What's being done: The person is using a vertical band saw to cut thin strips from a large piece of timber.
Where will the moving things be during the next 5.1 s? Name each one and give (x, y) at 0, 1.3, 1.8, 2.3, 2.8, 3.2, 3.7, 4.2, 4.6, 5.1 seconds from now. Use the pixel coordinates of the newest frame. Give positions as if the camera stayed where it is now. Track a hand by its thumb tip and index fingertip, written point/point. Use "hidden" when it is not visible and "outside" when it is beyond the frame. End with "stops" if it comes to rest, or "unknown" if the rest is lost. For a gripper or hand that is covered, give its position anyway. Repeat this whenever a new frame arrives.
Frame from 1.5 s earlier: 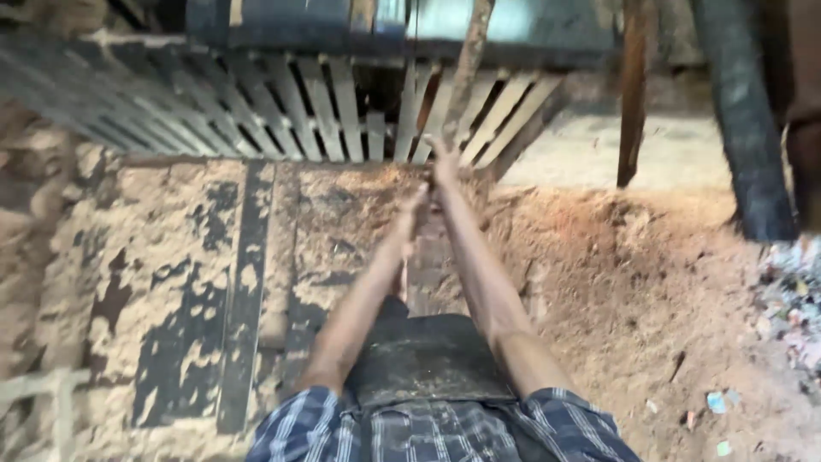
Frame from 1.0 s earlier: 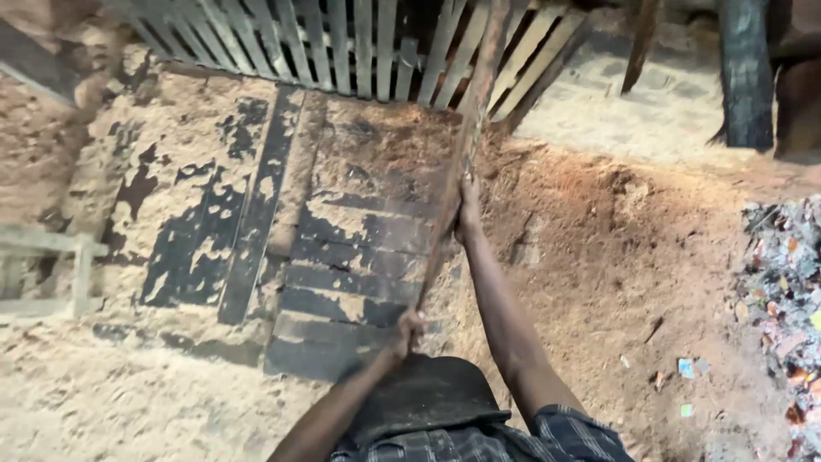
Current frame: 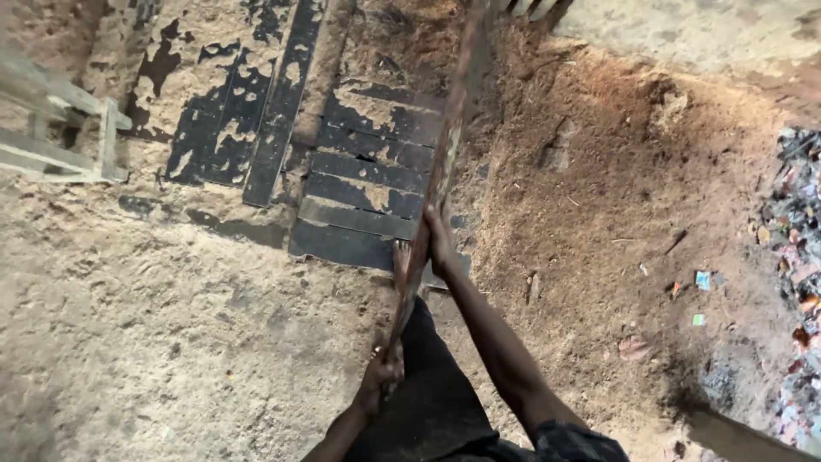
bark-edged wooden plank: (444, 160) (476, 134) (487, 121) (492, 115) (489, 98) (486, 88) (487, 100) (488, 97) (490, 91) (493, 82)
left hand: (396, 370)/(400, 353) (417, 339)/(415, 343) (417, 330)/(413, 333) (419, 328)/(416, 328) (421, 326)/(418, 327) (419, 321)/(417, 319) (421, 316)/(417, 315) (420, 310)/(418, 311) (418, 305)/(417, 302) (420, 299)/(419, 296)
right hand: (427, 209)/(436, 203) (466, 173)/(488, 159) (474, 161)/(489, 152) (472, 117)/(516, 110) (471, 66)/(538, 48) (483, 62)/(538, 26) (494, 59)/(548, 22) (492, 50)/(550, 10) (497, 34)/outside (491, 22)/outside

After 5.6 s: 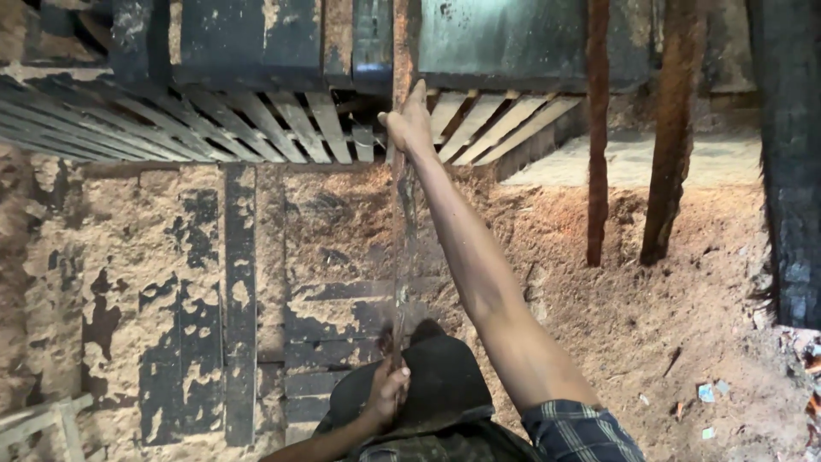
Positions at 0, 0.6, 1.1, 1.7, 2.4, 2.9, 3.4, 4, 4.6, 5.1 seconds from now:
bark-edged wooden plank: (403, 167) (407, 155) (409, 141) (411, 115) (381, 74) (375, 41) hidden hidden hidden hidden
thin reddish wood strip: (598, 132) (598, 132) (598, 132) (598, 132) (598, 132) (598, 132) (573, 57) (357, 174) (408, 189) (386, 181)
left hand: (404, 370)/(404, 371) (407, 358)/(405, 355) (404, 345)/(404, 344) (399, 309)/(404, 304) (383, 243)/(384, 263) (372, 164)/(373, 175) (325, 236)/(324, 243) (290, 228)/(313, 222) (419, 352)/(415, 345) (420, 343)/(415, 323)
right hand: (381, 114)/(428, 78) (384, 93)/(435, 57) (370, 228)/(423, 178) (387, 231)/(427, 181) (362, 167)/(402, 118) (361, 97)/(396, 56) (546, 140)/(567, 134) (344, 202)/(356, 184) (398, 170)/(429, 130) (384, 148)/(404, 103)

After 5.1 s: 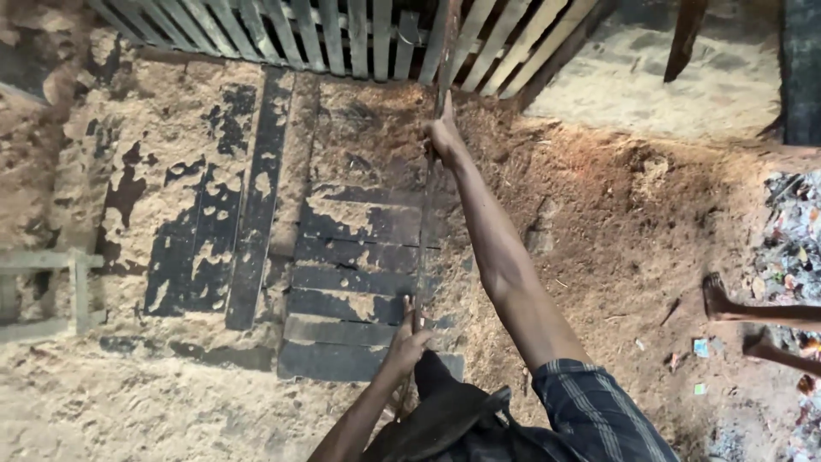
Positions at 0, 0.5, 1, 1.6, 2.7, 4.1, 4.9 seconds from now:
thin reddish wood strip: (431, 173) (423, 144) (434, 89) (432, 100) (467, 63) hidden hidden
narrow dark wooden slat: hidden hidden outside outside (646, 67) (403, 208) (360, 172)
left hand: (431, 332)/(427, 310) (425, 299)/(427, 294) (433, 241)/(434, 240) (427, 285)/(427, 274) (452, 155)/(452, 161) (373, 405)/(372, 376) (348, 368)/(351, 342)
right hand: (421, 130)/(447, 85) (417, 97)/(445, 54) (428, 1)/(450, 3) (473, 55)/(489, 48) (637, 109)/(644, 98) (380, 245)/(403, 212) (339, 155)/(377, 135)

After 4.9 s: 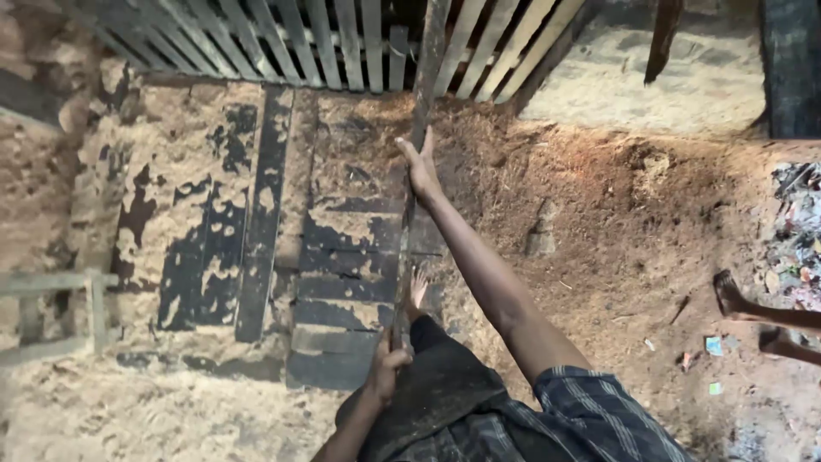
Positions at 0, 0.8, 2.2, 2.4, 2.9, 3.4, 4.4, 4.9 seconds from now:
wide brown wooden slab: (663, 41) (663, 41) (663, 41) (663, 41) (789, 142) (803, 38) (445, 160) (411, 196)
narrow dark wooden slat: (417, 160) (441, 113) (460, 67) (457, 68) (435, 22) outside hidden hidden
left hand: (407, 359)/(405, 333) (420, 330)/(418, 314) (424, 280)/(423, 262) (428, 280)/(429, 258) (431, 218)/(430, 212) (470, 62)/(457, 68) (387, 373)/(387, 353) (377, 440)/(374, 423)
right hand: (400, 141)/(433, 123) (425, 105)/(457, 87) (457, 47)/(491, 40) (482, 98)/(502, 81) (690, 236)/(742, 227) (696, 105)/(689, 117) (414, 218)/(446, 192) (394, 265)/(423, 226)

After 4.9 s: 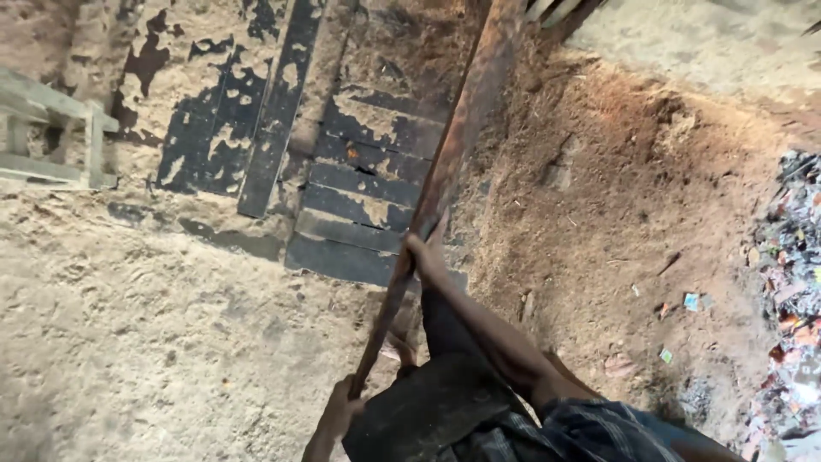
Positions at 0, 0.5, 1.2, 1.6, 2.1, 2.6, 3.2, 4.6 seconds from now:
wide brown wooden slab: (445, 173) (453, 150) (469, 116) (485, 83) (536, 24) outside outside hidden
left hand: (361, 402)/(360, 385) (392, 355)/(393, 337) (403, 341)/(407, 317) (411, 308)/(417, 291) (438, 262)/(438, 249) (448, 239)/(450, 226) (439, 170)/(440, 170) (473, 227)/(476, 201)
right hand: (411, 239)/(447, 205) (433, 158)/(482, 141) (444, 139)/(489, 118) (456, 104)/(502, 85) (501, 56)/(548, 33) (510, 26)/(562, 18) (467, 41)/(524, 2) (523, 157)/(524, 157)

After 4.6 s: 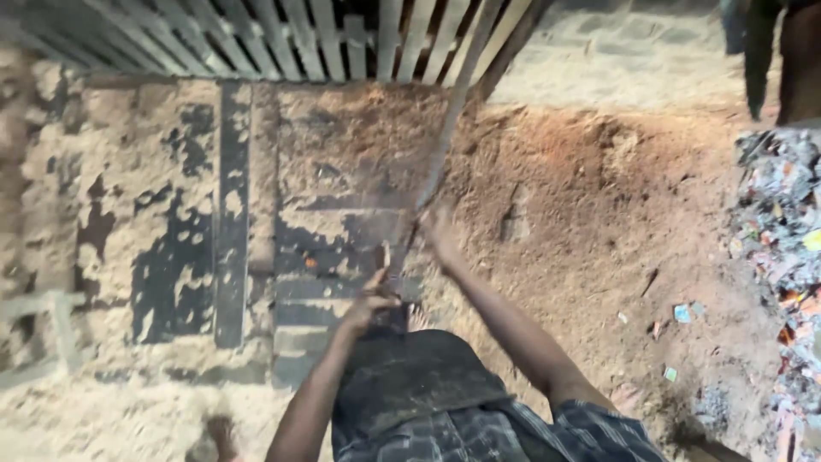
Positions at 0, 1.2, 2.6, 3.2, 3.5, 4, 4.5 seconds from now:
long reddish-brown wooden batten: (446, 135) (408, 232) (407, 221) (405, 215) (399, 211) (367, 208) (361, 204)
left hand: (394, 302)/(394, 269) (434, 406)/(422, 374) (436, 419)/(427, 380) (434, 415)/(424, 381) (424, 414)/(418, 384) (411, 410)/(399, 395) (409, 417)/(398, 390)
right hand: (418, 219)/(425, 209) (394, 243)/(421, 183) (394, 246)/(419, 182) (392, 239)/(416, 175) (388, 238)/(410, 175) (349, 231)/(375, 167) (340, 182)/(351, 118)

